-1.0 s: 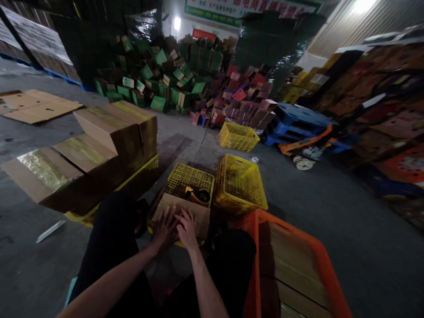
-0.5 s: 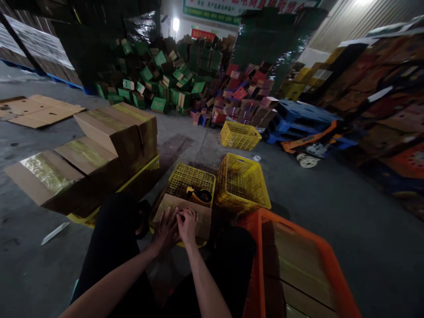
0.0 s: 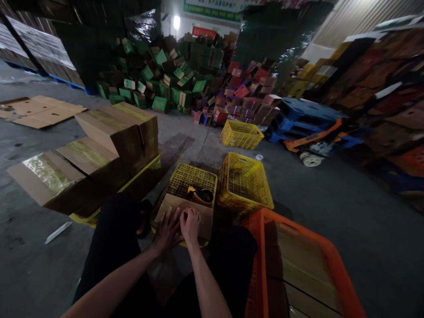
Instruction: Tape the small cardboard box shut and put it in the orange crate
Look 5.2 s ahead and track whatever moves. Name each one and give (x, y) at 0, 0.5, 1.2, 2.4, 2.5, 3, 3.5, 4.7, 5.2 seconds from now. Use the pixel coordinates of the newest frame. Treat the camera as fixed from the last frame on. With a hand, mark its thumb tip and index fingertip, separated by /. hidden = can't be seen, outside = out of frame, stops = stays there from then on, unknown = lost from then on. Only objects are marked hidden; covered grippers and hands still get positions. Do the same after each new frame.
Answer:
left hand: (182, 234)/(185, 216) (173, 216)/(168, 202) (160, 205)/(165, 200) (173, 215)/(165, 200) (173, 216)/(165, 200) (183, 226)/(178, 209) stops
right hand: (184, 212)/(183, 213) (191, 218)/(190, 210) (169, 221)/(175, 206) (196, 229)/(204, 219) (198, 229)/(209, 220) (205, 219)/(209, 222) (213, 217)/(207, 221) (176, 208)/(174, 208) (181, 209)/(177, 210)

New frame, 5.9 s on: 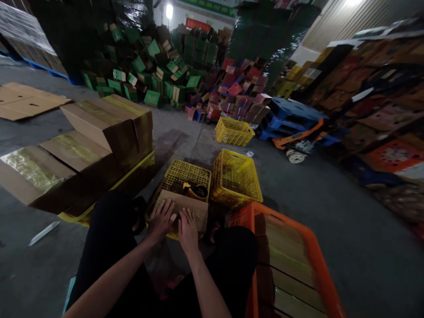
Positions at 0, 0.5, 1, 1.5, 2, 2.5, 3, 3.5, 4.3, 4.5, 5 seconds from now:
small brown cardboard box: (180, 213) (181, 213) (182, 214) (182, 214) (183, 215) (183, 215) (182, 215) (176, 209) (198, 214) stops
left hand: (173, 215)/(174, 203) (162, 205)/(161, 195) (161, 205)/(161, 196) (163, 207)/(162, 197) (165, 207)/(162, 197) (166, 209)/(162, 198) (159, 202)/(160, 195) (183, 218)/(182, 197) (214, 234)/(211, 208) (202, 227)/(200, 203) (195, 221)/(192, 198)
right hand: (181, 220)/(178, 212) (174, 219)/(180, 207) (168, 212)/(169, 200) (194, 216)/(200, 207) (207, 213)/(207, 211) (205, 215)/(201, 216) unknown

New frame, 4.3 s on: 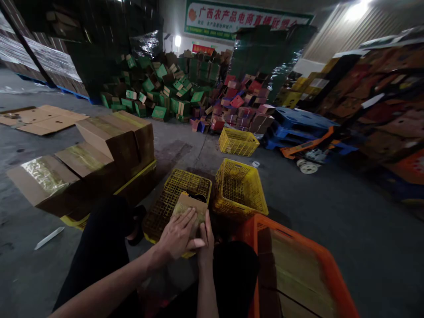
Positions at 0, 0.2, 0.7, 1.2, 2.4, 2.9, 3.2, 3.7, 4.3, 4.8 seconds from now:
small brown cardboard box: (188, 220) (189, 221) (188, 219) (186, 218) (179, 218) (180, 219) (183, 218) stops
left hand: (201, 241)/(201, 215) (190, 233)/(190, 209) (184, 227)/(183, 204) (183, 229)/(181, 204) (168, 238)/(172, 220) (167, 212)/(177, 201) (172, 212)/(181, 202) (176, 214)/(185, 206) (180, 222)/(187, 213) (184, 224)/(191, 212)
right hand: (203, 223)/(206, 211) (203, 222)/(205, 210) (199, 222)/(205, 208) (186, 228)/(189, 211) (176, 211)/(174, 200) (170, 223)/(168, 217) (172, 228)/(167, 221) (195, 228)/(195, 215) (203, 218)/(202, 210) (201, 209)/(197, 213)

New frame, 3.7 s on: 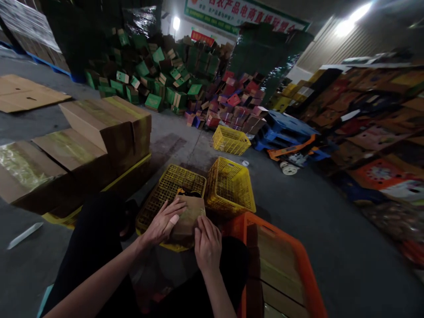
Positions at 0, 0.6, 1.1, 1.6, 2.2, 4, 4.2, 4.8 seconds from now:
small brown cardboard box: (187, 219) (186, 220) (186, 217) (187, 219) (187, 221) (166, 224) stops
left hand: (178, 216)/(187, 207) (182, 223)/(189, 214) (186, 225)/(193, 213) (195, 233)/(201, 215) (184, 231)/(188, 210) (200, 250)/(196, 225) (195, 247)/(193, 223) (171, 235)/(169, 215)
right hand: (197, 230)/(197, 216) (206, 220)/(204, 211) (203, 210)/(196, 212) (203, 212)/(199, 207) (205, 212)/(202, 206) unknown

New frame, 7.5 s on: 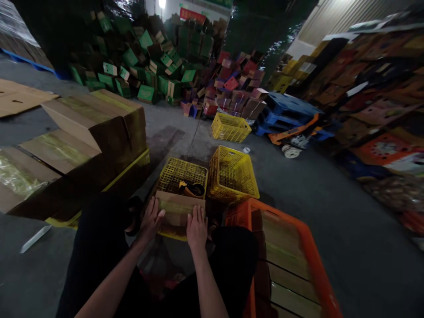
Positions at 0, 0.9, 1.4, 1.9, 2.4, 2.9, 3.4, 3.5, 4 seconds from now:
left hand: (162, 211)/(158, 199) (190, 227)/(187, 210) (198, 232)/(200, 215) (193, 227)/(193, 211) (170, 216)/(166, 201) (169, 215)/(164, 200) (163, 211)/(157, 199) (163, 211)/(157, 199) (155, 205)/(156, 199)
right hand: (190, 215)/(194, 206) (209, 213)/(203, 210) (208, 216)/(202, 213) (206, 213)/(204, 208) (205, 213)/(205, 208) (207, 213)/(205, 209) (189, 219)/(194, 208) (182, 219)/(188, 208) (156, 215)/(155, 201)

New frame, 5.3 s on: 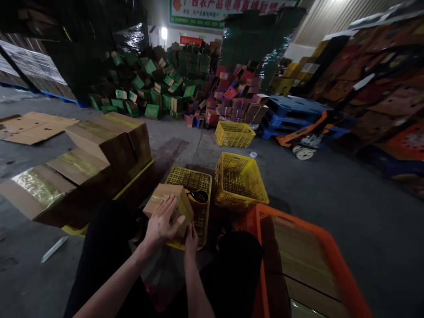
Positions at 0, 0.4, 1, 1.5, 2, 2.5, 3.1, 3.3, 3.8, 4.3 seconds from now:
small brown cardboard box: (170, 210) (179, 215) (180, 216) (181, 214) (180, 214) (181, 215) (182, 216) (182, 215) (179, 212) (178, 214)
left hand: (181, 216)/(177, 197) (197, 232)/(199, 210) (196, 242)/(195, 217) (197, 243)/(196, 219) (196, 239)/(196, 216) (194, 244)/(196, 222) (185, 224)/(183, 202) (178, 219)/(176, 197) (169, 214)/(171, 196) (171, 216)/(174, 198)
right hand: (191, 223)/(190, 220) (193, 222)/(193, 214) (197, 222)/(195, 210) (202, 212)/(196, 203) (202, 205)/(192, 201) (201, 211)/(193, 205) (199, 219)/(191, 210) (197, 219)/(190, 209) (187, 211)/(180, 203) (185, 207)/(183, 194)

